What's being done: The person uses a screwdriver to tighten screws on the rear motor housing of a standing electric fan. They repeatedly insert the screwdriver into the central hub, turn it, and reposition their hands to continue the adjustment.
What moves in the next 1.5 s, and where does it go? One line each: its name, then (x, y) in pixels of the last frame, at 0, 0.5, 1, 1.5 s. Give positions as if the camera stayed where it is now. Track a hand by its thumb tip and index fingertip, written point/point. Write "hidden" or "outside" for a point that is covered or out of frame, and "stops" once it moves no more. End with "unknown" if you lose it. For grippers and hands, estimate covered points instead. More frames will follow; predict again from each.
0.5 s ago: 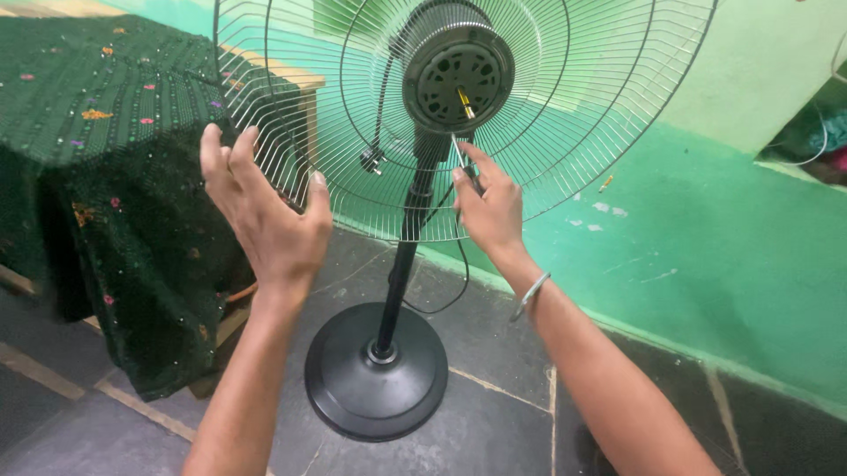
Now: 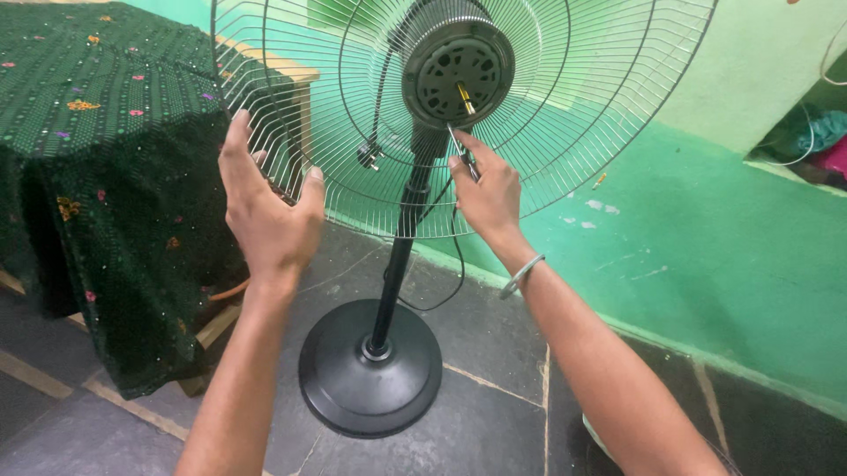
left hand: (311, 172)/(238, 111) (304, 171)/(234, 110) (272, 163)/(225, 117) (271, 166)/(230, 120)
right hand: (452, 162)/(456, 135) (451, 161)/(457, 137) (468, 147)/(448, 167) (461, 144)/(447, 163)

